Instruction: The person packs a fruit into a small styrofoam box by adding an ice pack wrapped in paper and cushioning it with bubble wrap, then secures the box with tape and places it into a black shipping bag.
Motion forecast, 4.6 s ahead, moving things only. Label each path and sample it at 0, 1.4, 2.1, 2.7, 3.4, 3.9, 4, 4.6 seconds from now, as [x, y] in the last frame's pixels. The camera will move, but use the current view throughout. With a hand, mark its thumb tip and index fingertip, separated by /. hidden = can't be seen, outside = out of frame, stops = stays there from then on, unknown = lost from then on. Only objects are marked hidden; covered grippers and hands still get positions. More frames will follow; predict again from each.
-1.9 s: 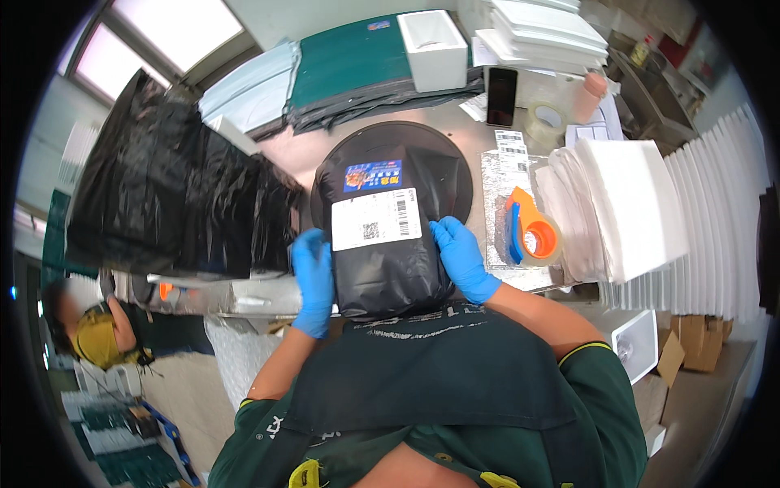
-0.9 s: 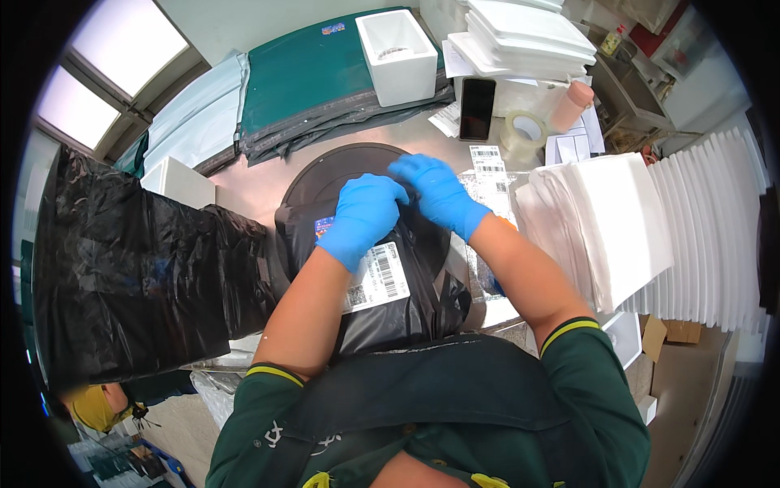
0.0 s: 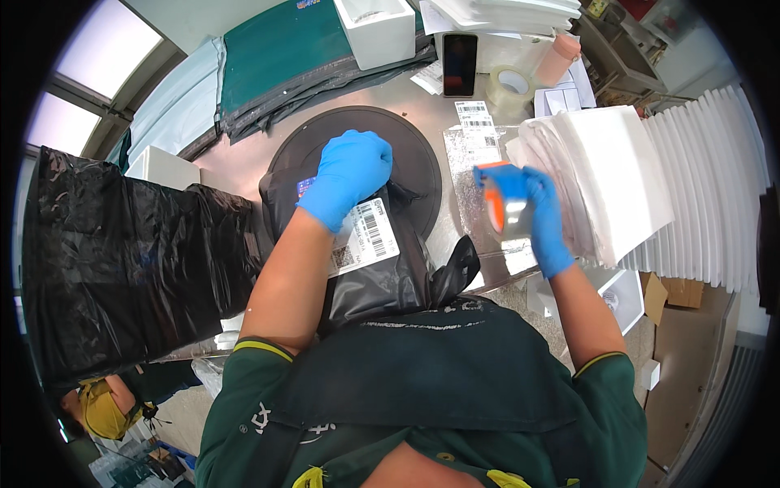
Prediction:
black bagged parcel with label and blue sticker: [350, 242] [368, 219] [370, 161] [327, 169] [308, 185] [323, 172] [331, 185] [333, 173]
orange and blue tape dispenser: [503, 199] [504, 275] [455, 266] [412, 181] [429, 214] [427, 195] [469, 225] [511, 263]
round black turntable: [353, 189] [365, 202] [357, 198] [354, 205] [357, 195] [364, 191] [366, 191] [356, 201]
left hand: [376, 162]/[380, 166] [461, 221]/[482, 175] [378, 87]/[365, 87] [349, 229]/[379, 190] [376, 135]/[362, 115] [395, 227]/[391, 198] [421, 186]/[403, 170] [388, 91]/[371, 94]
right hand: [526, 186]/[521, 173] [523, 250]/[497, 241] [493, 241]/[472, 236] [457, 167]/[437, 160] [457, 198]/[437, 193] [453, 177]/[435, 176] [473, 212]/[458, 195] [505, 248]/[489, 234]

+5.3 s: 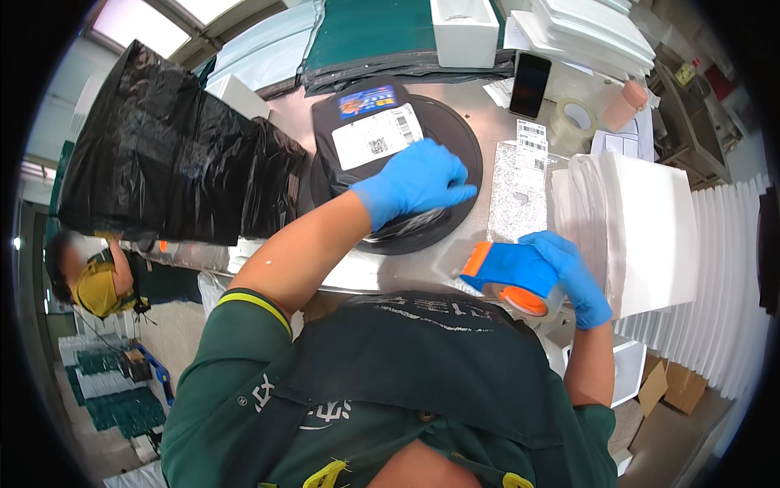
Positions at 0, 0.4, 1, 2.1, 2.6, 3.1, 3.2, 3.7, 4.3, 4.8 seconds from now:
black bagged parcel with label and blue sticker: [375, 152] [366, 168] [366, 168] [349, 145] [355, 145] [383, 127] [388, 124] [385, 109] [361, 112] [372, 99]
orange and blue tape dispenser: [514, 273] [531, 227] [512, 151] [453, 170] [481, 213] [492, 189] [487, 210] [479, 218] [468, 227] [493, 253]
left hand: [468, 191]/[444, 187] [423, 169]/[434, 153] [281, 133]/[265, 110] [302, 163]/[305, 149] [383, 177]/[385, 116] [460, 127]/[456, 94] [466, 103]/[451, 75] [403, 41]/[399, 44] [330, 22]/[324, 22] [353, 162]/[339, 141]
right hand: [538, 239]/[522, 242] [591, 206]/[562, 189] [559, 130]/[546, 130] [484, 158]/[466, 149] [495, 209]/[481, 194] [511, 188]/[496, 173] [510, 197]/[495, 183] [491, 203]/[475, 188] [494, 224]/[493, 225] [415, 164]/[423, 131]

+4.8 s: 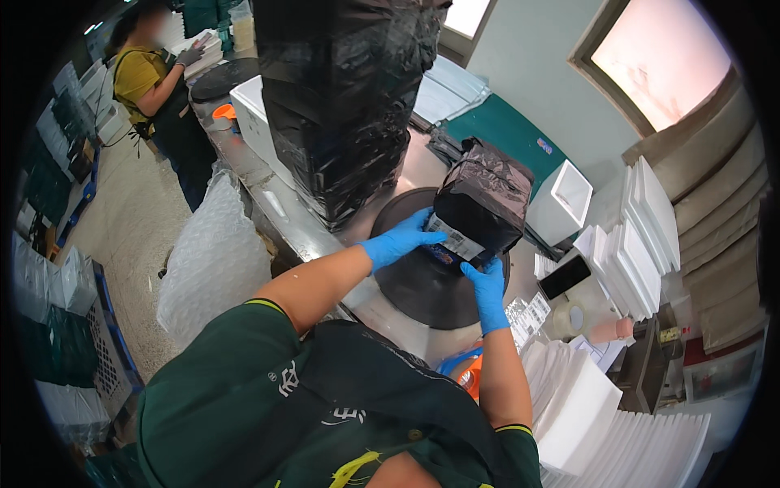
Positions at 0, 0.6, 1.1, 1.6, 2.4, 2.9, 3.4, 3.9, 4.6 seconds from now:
black bagged parcel with label and blue sticker: [480, 205] [443, 248] [563, 28] outside outside outside hidden hidden hidden
small white styrofoam box: [561, 203] [561, 203] [561, 203] [561, 201] [561, 198] [559, 214] [460, 262] [426, 275] [427, 282]
purple fruit in foam net: hidden hidden hidden hidden hidden [560, 205] [461, 248] [437, 292] [443, 295]
left hand: [442, 233]/[437, 208] [410, 271]/[404, 238] [510, 44]/outside unknown
right hand: [468, 269]/[487, 253] [451, 301]/[466, 286] [631, 186]/[629, 126] outside [526, 193]/[538, 184] [545, 217]/[547, 207] [478, 323]/[473, 312] [482, 306]/[495, 288] [498, 301]/[501, 275]

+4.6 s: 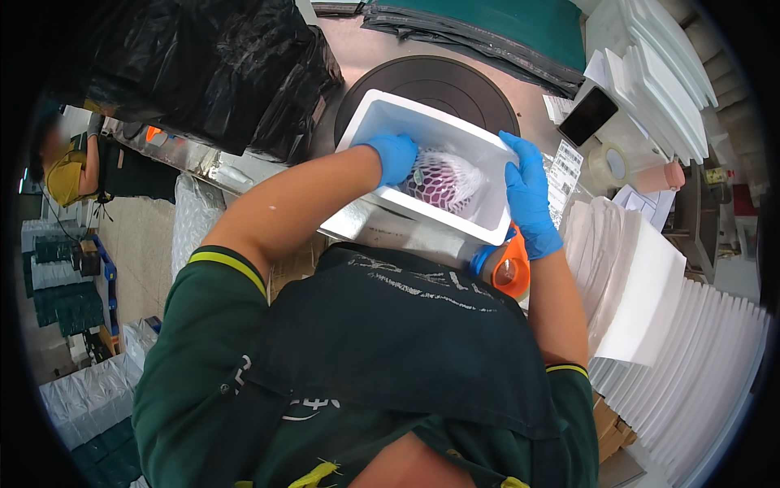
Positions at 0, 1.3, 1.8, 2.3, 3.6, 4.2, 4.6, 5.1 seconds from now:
small white styrofoam box: [427, 168] [418, 187] [413, 191] [412, 192] [419, 173] [419, 166] [429, 162] [441, 164]
purple fruit in foam net: [442, 182] [441, 202] [436, 206] [432, 206] [431, 191] [433, 183] [432, 184] [437, 175]
loose white shipping label: hidden hidden hidden hidden [456, 124] [510, 102] [543, 180] hidden
left hand: [396, 178]/[407, 154] [402, 172]/[402, 165] [396, 168]/[398, 156] [388, 170]/[391, 158] [409, 178]/[390, 181] [415, 170]/[389, 182] [384, 141]/[375, 158] [137, 148]/[153, 144]
right hand: [513, 168]/[505, 135] [508, 191]/[503, 160] [503, 196]/[500, 165] [500, 192]/[494, 162] [472, 153]/[464, 147] [511, 136]/[503, 133] [573, 190]/[579, 182] [514, 170]/[533, 151]

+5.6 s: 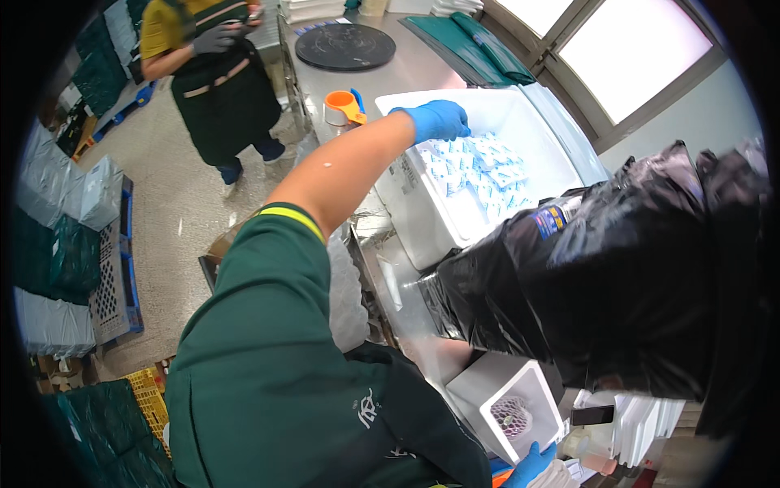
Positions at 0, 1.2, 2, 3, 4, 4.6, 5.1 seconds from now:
small white styrofoam box: [508, 406] [505, 392] [509, 382] stops
purple fruit in foam net: [511, 416] [506, 390] [512, 397] stops
white and blue ice pack: hidden [449, 105] [543, 487] outside outside outside outside
left hand: [470, 134]/[462, 133] [444, 77]/[448, 76] outside/[548, 471] outside outside outside outside
right hand: [534, 446]/[553, 439] [540, 414]/[552, 409] outside outside outside outside outside

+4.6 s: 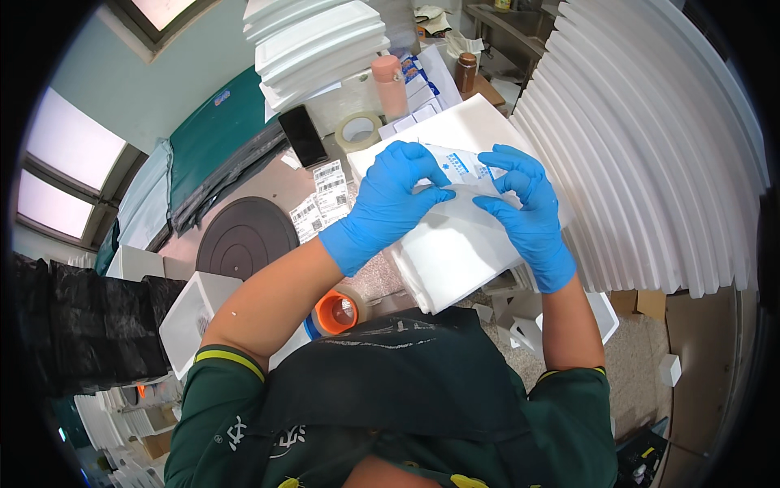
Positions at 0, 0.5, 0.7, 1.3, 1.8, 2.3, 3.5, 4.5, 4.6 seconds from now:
small white styrofoam box: [199, 321] [199, 321] [199, 321] [199, 321] [199, 321] [199, 321] [199, 321] [224, 321] [228, 316]
purple fruit in foam net: [208, 324] [208, 324] [208, 324] [208, 324] [208, 324] [208, 324] hidden [235, 318] [238, 313]
white and blue ice pack: [463, 174] [452, 186] [454, 176] [454, 107] [322, 186] [232, 279] [192, 343] [224, 327] [234, 319]
white wrapping paper sheet: [466, 195] [451, 187] [452, 176] [429, 113] [251, 238] [185, 325] [167, 374] [206, 333] [216, 323]
left hand: [444, 192]/[439, 172] [427, 171]/[430, 155] [416, 150]/[415, 126] [451, 144]/[421, 115] [292, 212]/[308, 171] [185, 292]/[208, 258] [160, 361]/[144, 346] [214, 320]/[221, 325] [228, 317]/[229, 321]
right hand: [478, 200]/[495, 185] [472, 164]/[479, 145] [476, 151]/[487, 155] [600, 145]/[591, 124] [418, 300]/[419, 269] [340, 326]/[336, 316] [199, 347]/[197, 327] [228, 305]/[229, 300] [231, 300]/[233, 293]

